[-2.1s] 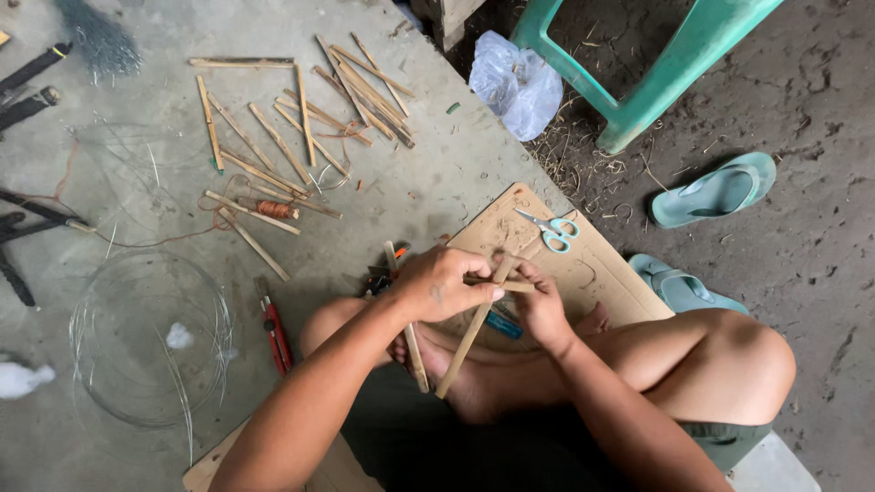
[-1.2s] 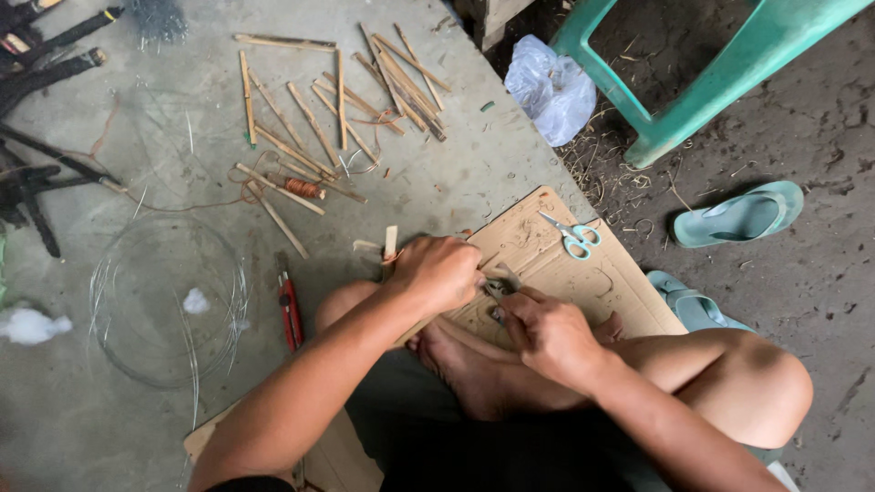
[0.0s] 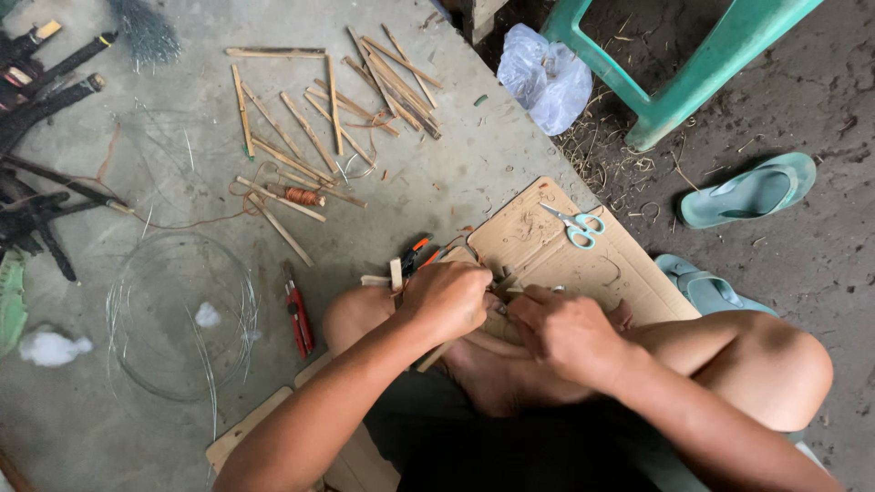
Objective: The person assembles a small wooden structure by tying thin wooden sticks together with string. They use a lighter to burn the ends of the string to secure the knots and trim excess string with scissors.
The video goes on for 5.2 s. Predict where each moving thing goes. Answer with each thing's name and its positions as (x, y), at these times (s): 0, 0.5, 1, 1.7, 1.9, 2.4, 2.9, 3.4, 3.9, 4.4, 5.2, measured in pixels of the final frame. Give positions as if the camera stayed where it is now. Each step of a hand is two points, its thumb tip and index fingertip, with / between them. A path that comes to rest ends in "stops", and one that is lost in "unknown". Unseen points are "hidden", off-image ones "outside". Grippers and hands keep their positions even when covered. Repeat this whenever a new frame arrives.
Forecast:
tied wooden stick frame: (427, 312) (485, 326) (509, 302) (507, 331) (511, 338) (502, 340) (509, 344) (500, 296) (469, 273) (489, 272) (471, 284)
left hand: (489, 302)/(477, 296) (519, 302)/(509, 292) (515, 277)/(503, 276) (496, 285)/(493, 288) (494, 281)/(492, 283) (489, 292)/(486, 297) (470, 297)/(463, 299) (478, 301)/(467, 298) (460, 303)/(465, 287) (481, 319)/(480, 313) (481, 305)/(476, 301)
right hand: (522, 329)/(515, 313) (521, 286)/(515, 279) (516, 283)/(514, 285) (523, 289)/(516, 283) (518, 285)/(516, 283) (505, 298)/(510, 295) (476, 304)/(475, 288) (474, 310)/(472, 298) (466, 326)/(467, 317) (502, 323)/(491, 313) (498, 312)/(495, 309)

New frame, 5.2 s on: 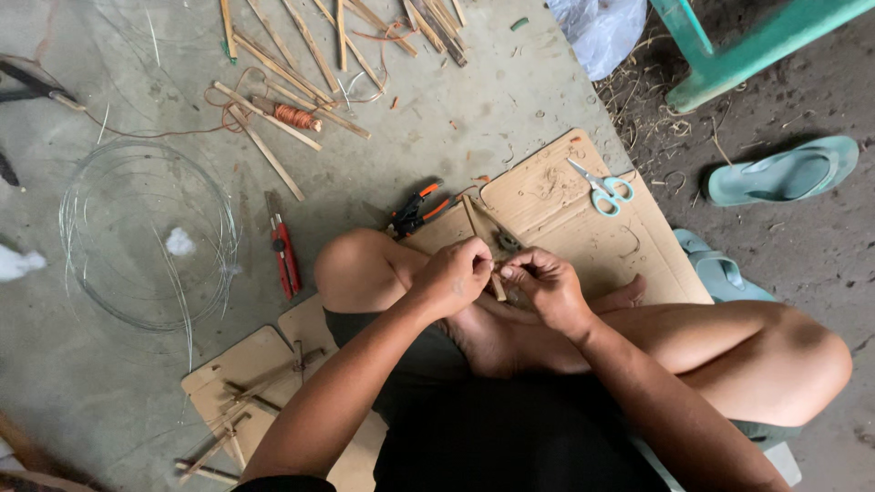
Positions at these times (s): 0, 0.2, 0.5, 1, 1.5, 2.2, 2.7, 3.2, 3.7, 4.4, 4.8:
tied wooden stick frame: (481, 238) (484, 237) (481, 240) (505, 268) (485, 254) (523, 222) (516, 225) (525, 227) (515, 243) (518, 282) (519, 282)
left hand: (491, 262)/(485, 257) (492, 260)/(488, 256) (495, 270)/(489, 266) (496, 280)/(502, 259) (494, 281)/(497, 269) (513, 274)/(504, 260) (504, 261)/(502, 259) (503, 265)/(501, 263) (500, 284)/(496, 286) (485, 293)/(480, 294) (493, 307)/(488, 307)
right hand: (507, 271)/(505, 267) (509, 272)/(506, 269) (500, 286)/(502, 279) (510, 281)/(515, 276) (505, 287)/(497, 293) (517, 261)/(515, 261) (517, 258)/(514, 261) (522, 266)/(522, 271) (521, 289)/(521, 284) (525, 311)/(536, 327) (532, 322)/(553, 333)

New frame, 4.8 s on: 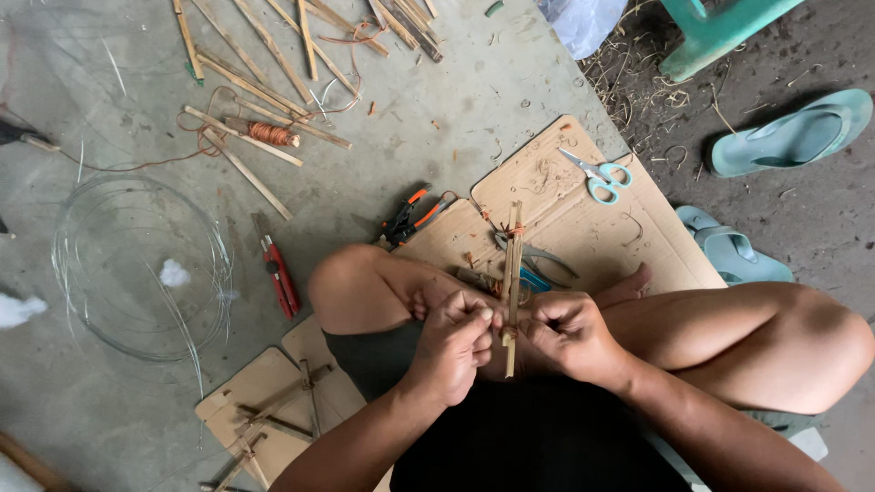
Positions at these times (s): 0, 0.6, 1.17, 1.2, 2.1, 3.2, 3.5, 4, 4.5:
tied wooden stick frame: (511, 284) (565, 255) (480, 239) (478, 239) (473, 270) (474, 272) stops
left hand: (487, 311)/(481, 312) (537, 302)/(532, 307) (491, 281)/(494, 273) (491, 283)/(495, 269) (486, 306)/(491, 284) (494, 307)/(484, 313) (491, 302)/(485, 307) (491, 306)/(484, 311) (476, 304)/(478, 309)
right hand: (527, 325)/(549, 335) (545, 321)/(536, 296) (505, 317)/(498, 310) (503, 319)/(498, 314) (503, 300)/(503, 292) (502, 295)/(496, 299) (501, 293)/(494, 296) (500, 297)/(495, 298) (506, 297)/(503, 291)

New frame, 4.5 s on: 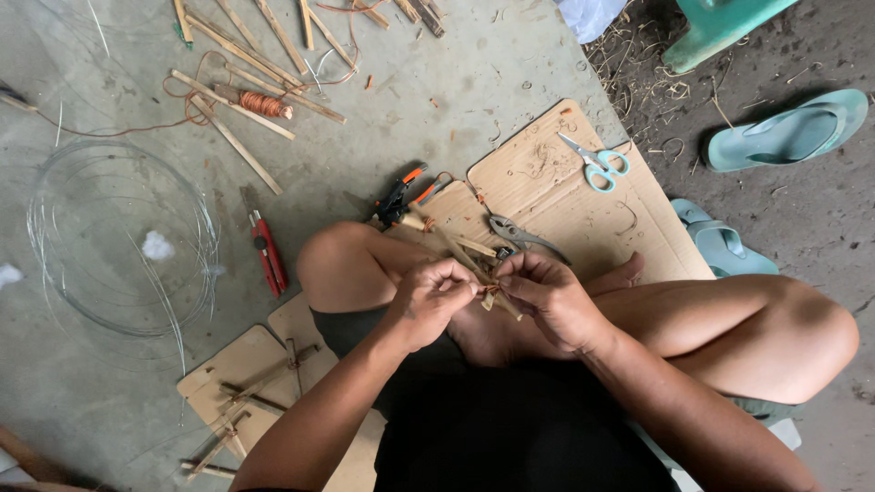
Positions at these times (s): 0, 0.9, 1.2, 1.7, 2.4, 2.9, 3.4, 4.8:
tied wooden stick frame: (468, 260) (495, 254) (491, 266) (447, 216) (469, 260) (458, 235) (457, 182) (483, 104)
left hand: (473, 288)/(475, 293) (475, 263)/(470, 274) (483, 270)/(480, 284) (492, 243)/(487, 254) (473, 246)/(478, 251) (477, 249)/(483, 229) (489, 212)/(494, 201) (492, 163)/(479, 141)
right hand: (505, 280)/(501, 275) (520, 282)/(551, 305) (524, 290)/(553, 310) (489, 239)/(486, 234) (491, 289)/(479, 278) (504, 248)/(501, 241) (513, 220)/(507, 210) (493, 154)/(488, 155)

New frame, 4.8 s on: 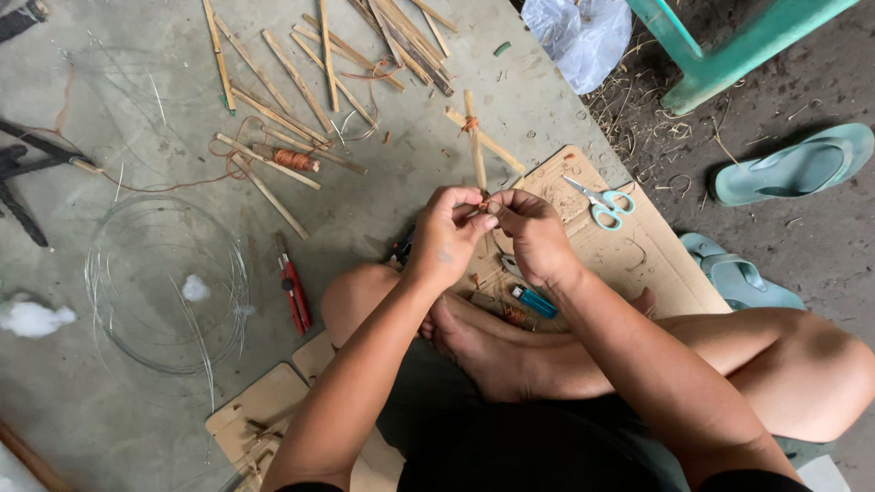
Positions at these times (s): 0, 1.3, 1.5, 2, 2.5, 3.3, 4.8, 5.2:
tied wooden stick frame: (481, 164) (473, 217) (477, 214) (455, 234) (499, 203) (447, 236) (469, 214) (480, 246)
light blue scissors: (603, 204) (603, 204) (603, 204) (603, 204) (603, 204) (592, 200) (546, 243) (577, 199)
left hand: (492, 214)/(479, 195) (467, 184)/(472, 193) (452, 179)/(459, 159) (481, 202)/(489, 173) (507, 222)/(505, 179) (480, 187)/(471, 189) (503, 198)/(502, 195) (478, 182)/(481, 186)
right hand: (493, 206)/(489, 207) (497, 237)/(484, 236) (499, 215)/(486, 215) (523, 198)/(515, 187) (515, 233)/(503, 211) (576, 231)/(576, 220) (536, 262)/(524, 231) (584, 205)/(583, 202)

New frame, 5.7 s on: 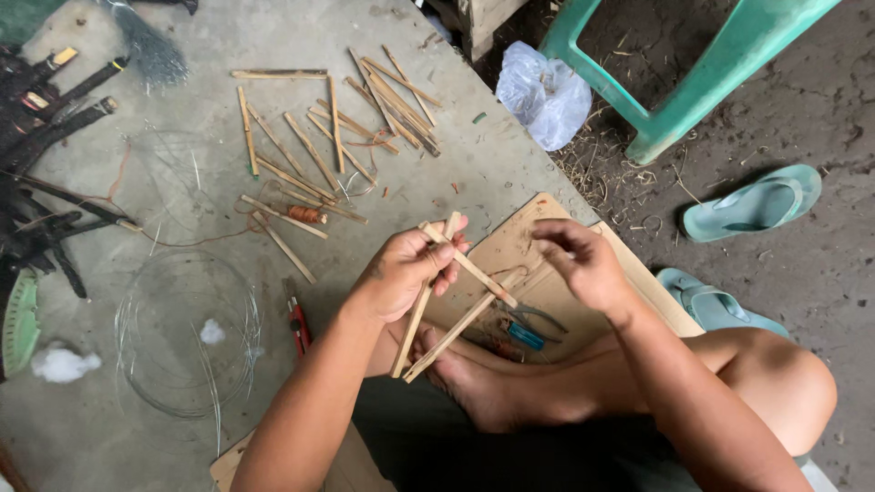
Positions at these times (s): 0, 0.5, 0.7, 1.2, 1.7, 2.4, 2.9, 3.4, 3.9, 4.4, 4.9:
tied wooden stick frame: (454, 294) (407, 260) (412, 263) (428, 269) (448, 289) (445, 303) stops
blue lighter: (522, 333) (500, 318) (507, 310) (530, 283) (564, 242) (492, 266) (485, 265) (485, 266) stops
left hand: (450, 250)/(465, 227) (411, 216)/(417, 205) (415, 221)/(420, 217) (408, 218)/(412, 220) (437, 235)/(437, 233) (459, 251)/(452, 250) (459, 253)/(454, 253) (462, 254)/(455, 252) (461, 258)/(455, 255) (461, 256)/(457, 253) (457, 249)/(449, 249)
right hand: (541, 248)/(535, 230) (507, 345)/(518, 324) (513, 342)/(509, 316) (586, 296)/(583, 271) (564, 234)/(558, 229) (512, 236)/(491, 259) (501, 239)/(486, 260) (500, 239)/(488, 264) stops

